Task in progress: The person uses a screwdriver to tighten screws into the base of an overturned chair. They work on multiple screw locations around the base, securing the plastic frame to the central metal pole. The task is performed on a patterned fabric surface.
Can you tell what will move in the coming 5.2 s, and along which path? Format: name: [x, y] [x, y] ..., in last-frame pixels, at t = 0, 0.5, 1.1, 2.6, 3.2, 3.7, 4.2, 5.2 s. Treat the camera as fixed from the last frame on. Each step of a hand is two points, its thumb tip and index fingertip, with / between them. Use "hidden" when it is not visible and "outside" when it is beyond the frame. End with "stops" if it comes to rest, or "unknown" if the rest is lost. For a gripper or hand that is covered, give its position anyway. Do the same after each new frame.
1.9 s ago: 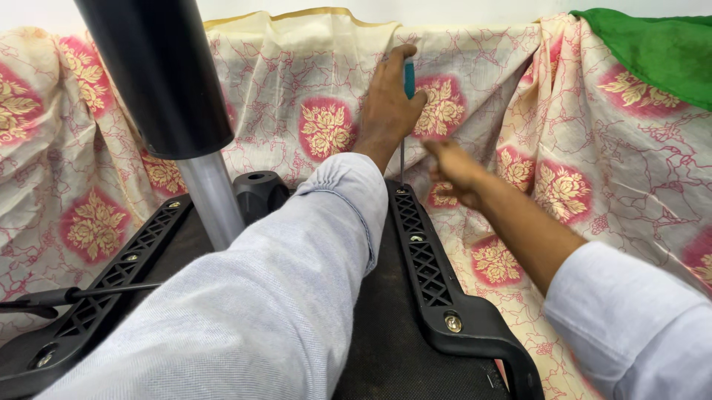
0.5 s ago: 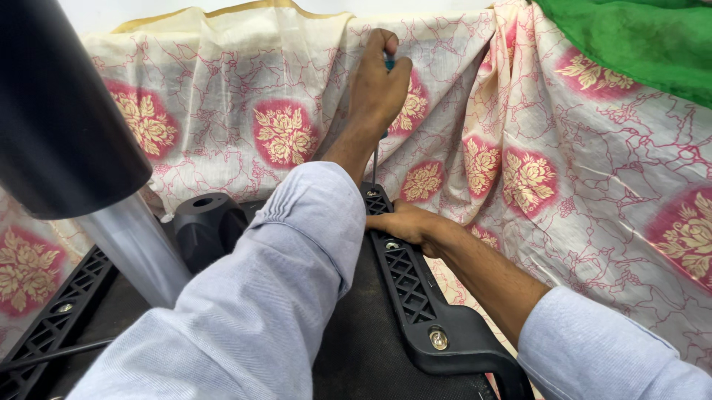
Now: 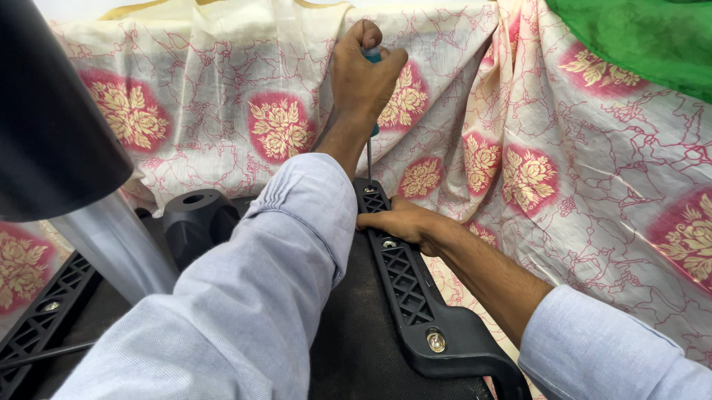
teal-handled screwdriver: [370, 120] [381, 117] [374, 114] [360, 113] [367, 114] [368, 109] [354, 113] [364, 122]
left hand: [400, 51]/[375, 51] [419, 41]/[393, 42] [401, 58]/[392, 30] [355, 14]/[363, 38] [367, 36]/[363, 51] [362, 22]/[372, 43] [354, 23]/[352, 52] [333, 100]/[350, 119]
right hand: [353, 225]/[367, 234] [356, 224]/[370, 225] [358, 224]/[376, 222] [357, 222]/[369, 228] [360, 222]/[371, 227] [360, 220]/[375, 223] [359, 222]/[377, 221] [352, 67]/[352, 40]

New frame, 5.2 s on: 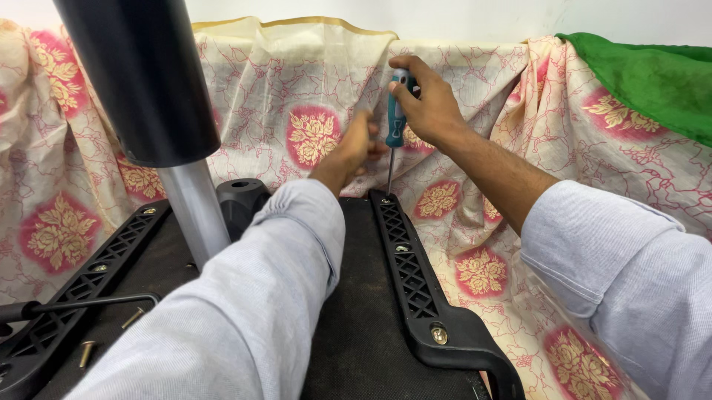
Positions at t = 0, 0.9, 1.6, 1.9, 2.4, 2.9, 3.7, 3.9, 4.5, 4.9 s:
teal-handled screwdriver: [395, 133] [400, 128] [401, 124] [407, 132] stops
left hand: [369, 113]/[380, 131] [384, 190]/[365, 195] [385, 190]/[366, 192] [384, 192]/[364, 193] [388, 192]/[366, 193] [387, 192]/[363, 194] stops
right hand: [391, 85]/[393, 64] [399, 91]/[396, 61] [407, 81]/[396, 61] [395, 92]/[416, 81] [408, 89]/[413, 33] [420, 78]/[407, 76] [404, 82]/[396, 62] [414, 88]/[402, 59] [406, 94]/[427, 70] [416, 87]/[397, 61]

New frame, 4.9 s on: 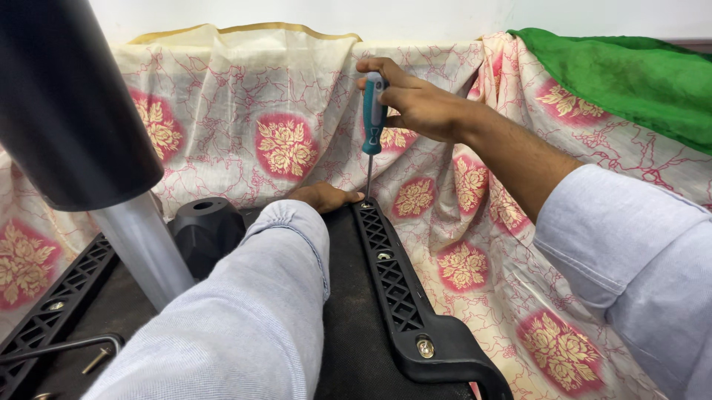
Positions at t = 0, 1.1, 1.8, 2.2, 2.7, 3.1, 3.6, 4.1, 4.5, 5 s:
right hand: [378, 94]/[358, 67] [383, 81]/[370, 80] [372, 100]/[365, 75] [368, 90]/[379, 65] [370, 99]/[344, 75] [381, 101]/[365, 66] [382, 102]/[402, 70] [338, 97]/[372, 86] [345, 111]/[346, 97] [340, 87]/[351, 87]

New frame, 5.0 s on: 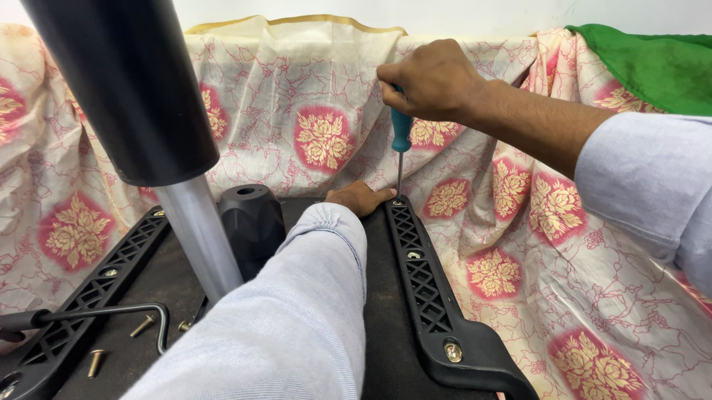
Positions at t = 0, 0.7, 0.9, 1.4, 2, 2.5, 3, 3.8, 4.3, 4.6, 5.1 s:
right hand: [385, 86]/[396, 86] [387, 97]/[422, 97] [395, 102]/[413, 87] [396, 96]/[412, 91] [384, 85]/[411, 90] [385, 92]/[406, 89] [410, 108]/[408, 92] [386, 84]/[399, 83] [389, 81]/[401, 86] [408, 86]/[424, 84] [389, 99]/[400, 89]

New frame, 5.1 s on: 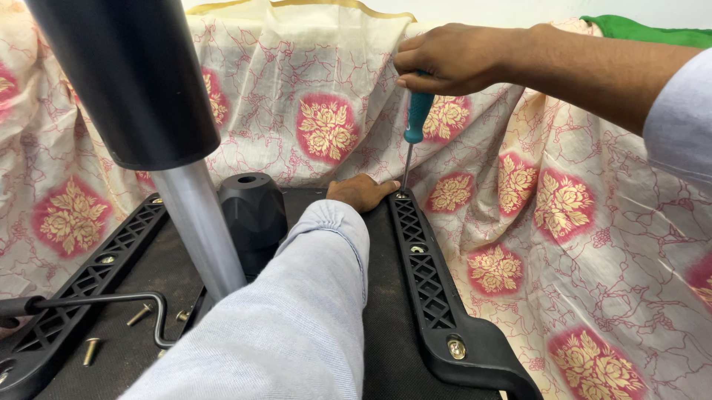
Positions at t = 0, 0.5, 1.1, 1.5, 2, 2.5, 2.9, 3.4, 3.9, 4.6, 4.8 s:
teal-handled screwdriver: [414, 128] [411, 128] [431, 127] [437, 134] [491, 184] [474, 225] [401, 266] [387, 269] [388, 268] [433, 254] [482, 250]
brass-colored screw: hidden hidden hidden hidden hidden hidden hidden hidden [156, 371] [163, 365] [323, 356]
left hand: [398, 183]/[369, 194] [399, 184]/[368, 193] [397, 188]/[365, 191] [395, 185]/[376, 192] [383, 198]/[378, 195] [404, 254]/[422, 209] [275, 391]/[320, 328] [118, 371]/[146, 351] [140, 379]/[150, 360] [135, 382]/[152, 358] [288, 363]/[297, 337]
right hand: [401, 87]/[412, 77] [390, 81]/[405, 82] [438, 81]/[454, 88] [440, 86]/[472, 87] [527, 140]/[545, 163] [495, 238]/[472, 236] [412, 331]/[400, 291] [385, 302]/[390, 292] [386, 294]/[385, 284] [438, 269]/[423, 268] [479, 260]/[463, 259]

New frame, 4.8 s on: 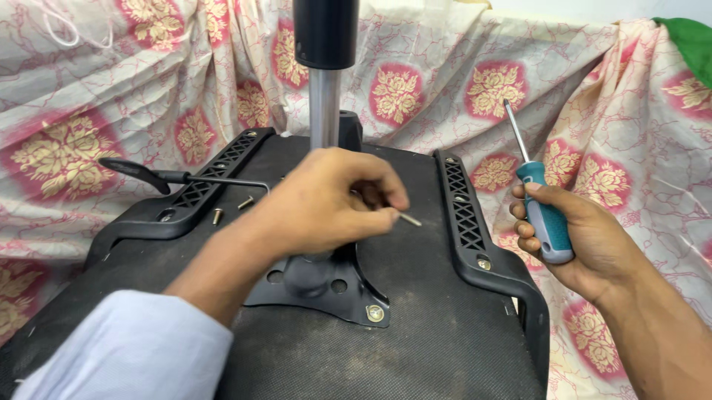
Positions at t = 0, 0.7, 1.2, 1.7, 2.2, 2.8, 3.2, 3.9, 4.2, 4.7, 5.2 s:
teal-handled screwdriver: [534, 182] [585, 208] [552, 204] [552, 207] [545, 209] [559, 185] [545, 186] [548, 125] [532, 121] [512, 113] [507, 113]
brass-colored screw: [408, 219] [471, 200] hidden hidden hidden hidden [475, 202] [472, 198] [477, 195] [472, 196] [468, 193]
left hand: [384, 217]/[389, 206] [472, 198]/[478, 187] [475, 206]/[482, 194] [476, 198]/[486, 168] [476, 204]/[475, 190] [482, 201]/[471, 186] [474, 202]/[479, 186] [473, 199]/[474, 184] [472, 202]/[472, 190] [467, 202]/[466, 180] [469, 206]/[465, 183]
right hand: [531, 188]/[516, 192] [584, 218]/[567, 215] [552, 216]/[534, 216] [549, 220]/[535, 217] [546, 223]/[527, 222] [567, 206]/[575, 191] [573, 206]/[604, 186] [569, 103]/[619, 43] [549, 92]/[593, 25] [526, 70]/[542, 16] [528, 64]/[533, 19]

